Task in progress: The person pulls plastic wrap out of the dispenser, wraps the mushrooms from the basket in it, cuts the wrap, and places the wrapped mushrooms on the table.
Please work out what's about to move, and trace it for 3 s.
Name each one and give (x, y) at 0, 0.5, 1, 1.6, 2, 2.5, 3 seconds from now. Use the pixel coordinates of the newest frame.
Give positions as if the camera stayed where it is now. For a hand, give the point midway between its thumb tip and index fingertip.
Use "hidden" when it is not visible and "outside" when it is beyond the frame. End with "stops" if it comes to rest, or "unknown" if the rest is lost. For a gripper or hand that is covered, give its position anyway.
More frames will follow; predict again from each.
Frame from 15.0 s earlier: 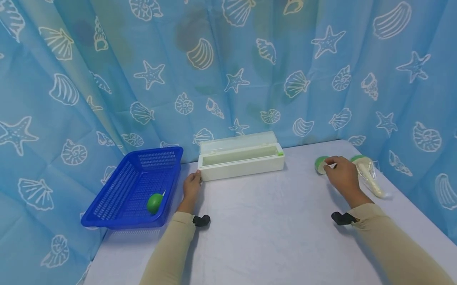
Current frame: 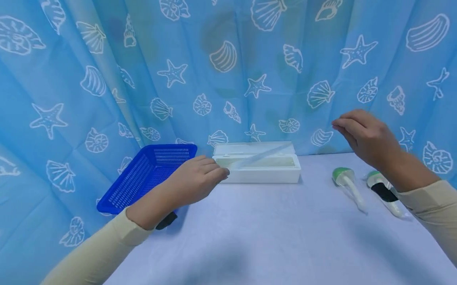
clear plastic wrap sheet: (264, 154) (259, 187) (259, 215) (257, 216) stops
left hand: (231, 177) (209, 206) (214, 246) (218, 256) (223, 261) (224, 226) (220, 165)
right hand: (332, 127) (328, 196) (312, 250) (304, 265) (305, 266) (297, 228) (300, 163)

